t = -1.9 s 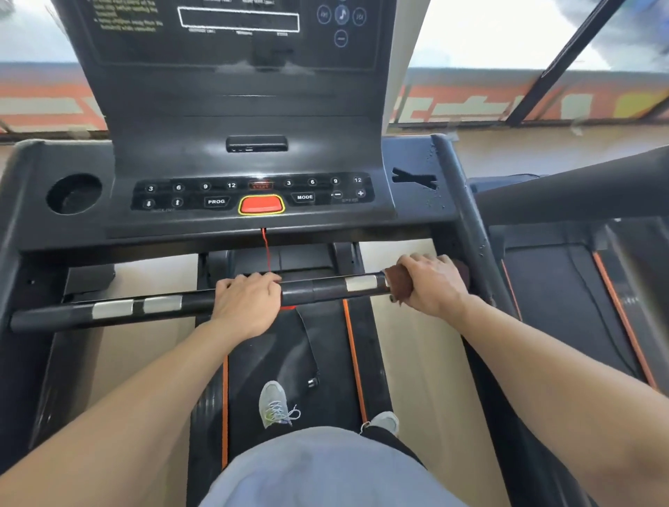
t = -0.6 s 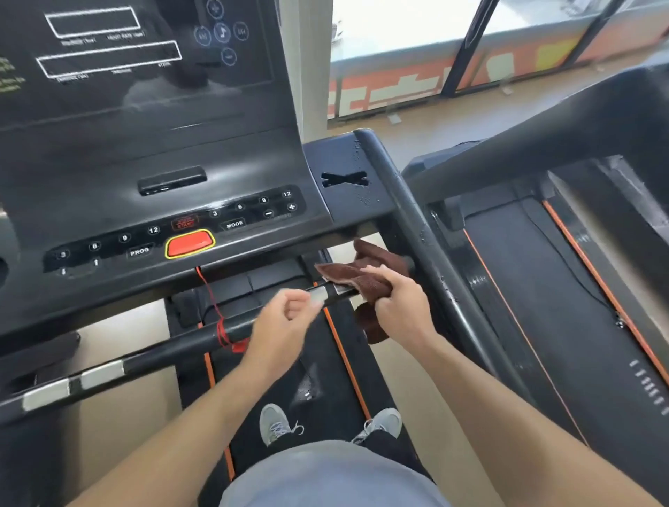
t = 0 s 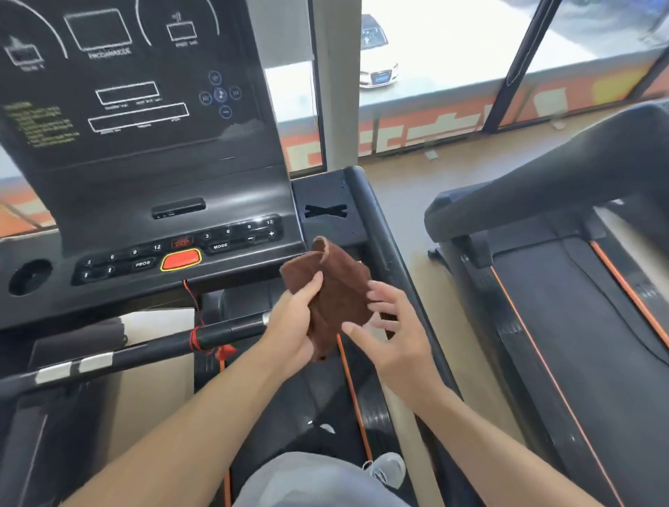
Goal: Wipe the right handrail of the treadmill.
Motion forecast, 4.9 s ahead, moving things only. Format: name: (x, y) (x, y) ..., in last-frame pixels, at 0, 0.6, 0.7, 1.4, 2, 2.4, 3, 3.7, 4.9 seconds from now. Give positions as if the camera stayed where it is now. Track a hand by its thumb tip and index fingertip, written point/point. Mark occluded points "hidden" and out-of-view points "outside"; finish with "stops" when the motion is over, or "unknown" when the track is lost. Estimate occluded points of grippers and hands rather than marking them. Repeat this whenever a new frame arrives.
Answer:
brown cleaning cloth: (334, 293) (359, 231) (363, 231) (351, 197) (349, 174) (365, 205) (412, 340) (381, 295) (421, 408)
left hand: (322, 277)/(336, 277) (311, 224)/(312, 211) (308, 238)/(293, 223) (363, 218)/(338, 188) (361, 183)/(337, 158) (384, 234)/(354, 192) (465, 418)/(399, 339) (369, 351)/(365, 317) (414, 449)/(414, 406)
right hand: (344, 329)/(366, 285) (383, 221)/(394, 223) (374, 205)/(387, 198) (350, 180)/(370, 174) (347, 158)/(356, 161) (358, 192)/(366, 191) (399, 350)/(422, 305) (379, 318)/(389, 261) (421, 421)/(431, 366)

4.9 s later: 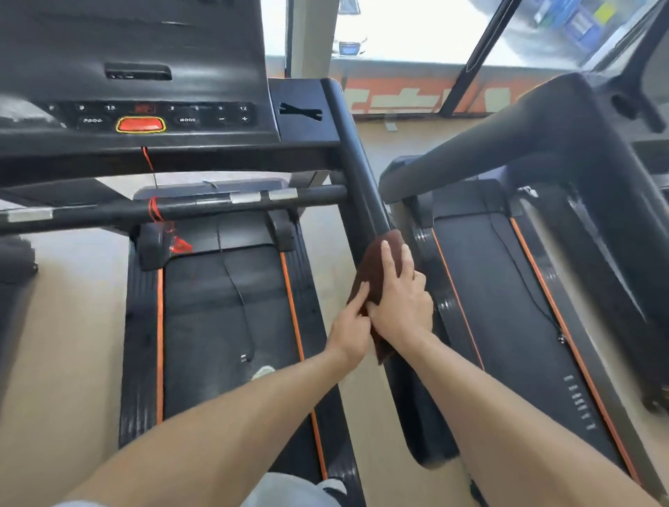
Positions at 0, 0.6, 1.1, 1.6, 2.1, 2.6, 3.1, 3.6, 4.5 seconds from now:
brown cleaning cloth: (374, 280) (404, 349) (374, 243) (362, 234) (386, 314) (423, 320) (403, 298) (371, 294) (322, 274)
left hand: (365, 312)/(368, 280) (399, 339)/(407, 342) (391, 214)/(387, 209) (337, 223)/(327, 217) (354, 297)/(354, 302) (424, 303)/(415, 282) (397, 269)/(413, 266) (348, 251)/(357, 249) (228, 256)/(238, 265)
right hand: (373, 294)/(387, 243) (388, 357)/(433, 306) (371, 230)/(383, 225) (367, 221)/(385, 199) (413, 285)/(403, 275) (428, 294)/(438, 292) (408, 275)/(417, 256) (404, 274)/(391, 269) (377, 252)/(371, 248)

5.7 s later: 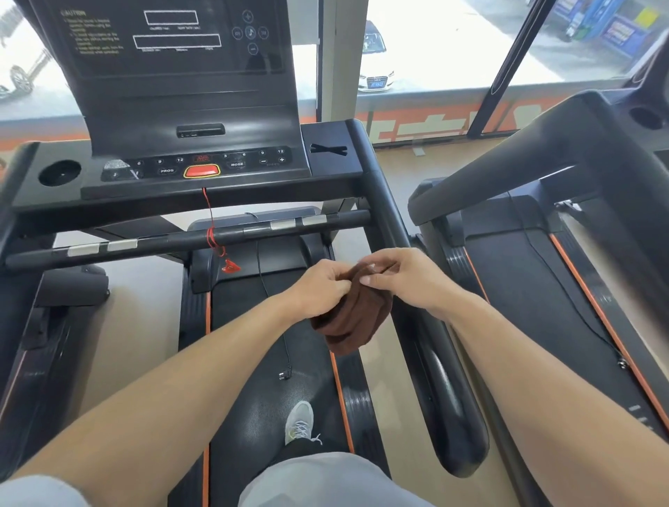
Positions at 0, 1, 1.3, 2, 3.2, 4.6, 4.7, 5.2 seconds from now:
brown cleaning cloth: (354, 313) (355, 289) (419, 318) (375, 240) (356, 175) (437, 386) (435, 389) (406, 261)
left hand: (354, 283)/(371, 287) (330, 187)/(342, 202) (371, 271)/(373, 264) (352, 212)/(360, 224) (335, 199)/(342, 198) (416, 423)/(425, 406) (422, 421)/(425, 401) (401, 245)/(394, 243)
right hand: (361, 278)/(358, 264) (417, 268)/(410, 265) (478, 314)/(503, 296) (374, 215)/(402, 203) (359, 193)/(385, 158) (423, 413)/(458, 340) (419, 405)/(458, 343) (395, 253)/(409, 253)

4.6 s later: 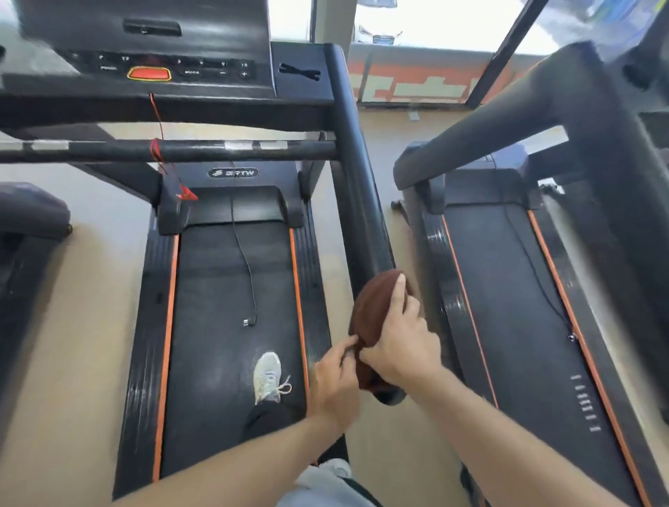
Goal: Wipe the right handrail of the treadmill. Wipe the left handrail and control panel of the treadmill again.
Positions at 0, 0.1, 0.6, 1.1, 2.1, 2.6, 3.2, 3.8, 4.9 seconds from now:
brown cleaning cloth: (374, 316) (372, 318) (362, 190) (363, 164) (402, 410) (449, 452) outside outside outside
left hand: (349, 350)/(362, 337) (354, 347)/(364, 333) (357, 171)/(354, 175) (361, 148)/(363, 142) (393, 469)/(386, 402) (428, 445)/(432, 419) (533, 478)/(526, 473) outside outside
right hand: (359, 343)/(403, 274) (357, 335)/(404, 278) (352, 183)/(370, 189) (357, 155)/(358, 160) (393, 409)/(415, 361) (444, 443)/(442, 429) outside/(550, 473) outside/(628, 502) outside

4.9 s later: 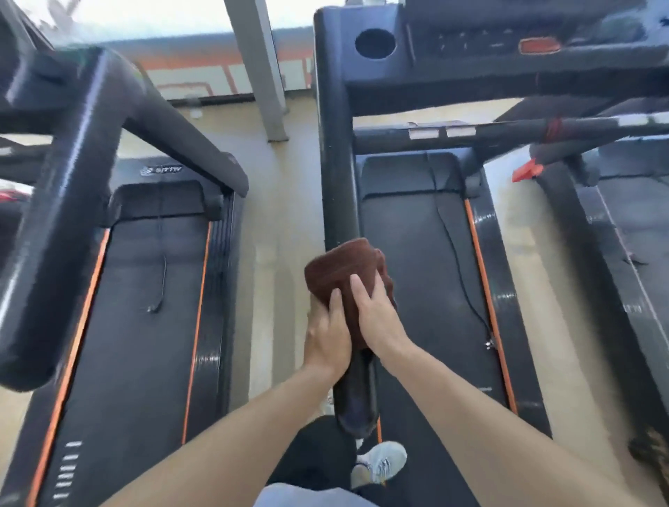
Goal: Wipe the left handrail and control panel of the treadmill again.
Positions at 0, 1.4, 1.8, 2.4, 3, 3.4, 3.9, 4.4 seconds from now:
brown cleaning cloth: (347, 280) (337, 206) (335, 224) (349, 367) (351, 432) (347, 327) (354, 324) (345, 279)
left hand: (331, 290)/(330, 276) (329, 224)/(311, 242) (286, 313)/(270, 309) (262, 437)/(276, 427) (256, 476)/(269, 454) (276, 400)/(287, 389) (287, 357)/(293, 344) (302, 329)/(315, 327)
right hand: (352, 275)/(361, 260) (339, 219)/(353, 179) (315, 220)/(361, 182) (345, 365)/(320, 350) (371, 435)/(346, 428) (351, 319)/(320, 309) (367, 362)/(357, 310) (334, 262)/(366, 232)

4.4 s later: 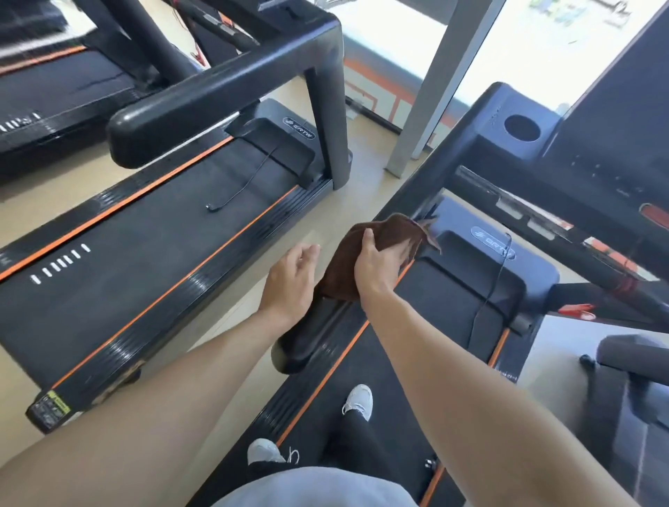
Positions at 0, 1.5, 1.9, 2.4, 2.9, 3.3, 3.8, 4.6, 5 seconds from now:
brown cleaning cloth: (366, 251) (480, 102) (478, 100) (512, 125) (516, 121) (510, 114) (520, 106) (516, 126) (482, 176)
left hand: (312, 244)/(320, 257) (480, 111)/(456, 113) (476, 107)/(454, 96) (481, 97)/(453, 97) (481, 102)/(452, 105) (480, 102)/(453, 109) (467, 110)/(457, 126) (444, 114)/(441, 129) (431, 164)/(410, 174)
right hand: (369, 228)/(408, 234) (494, 79)/(492, 80) (489, 81)/(484, 82) (488, 169)/(503, 142) (503, 124)/(510, 129) (494, 108)/(515, 92) (497, 119)/(500, 99) (515, 139)/(498, 115) (448, 220)/(467, 168)

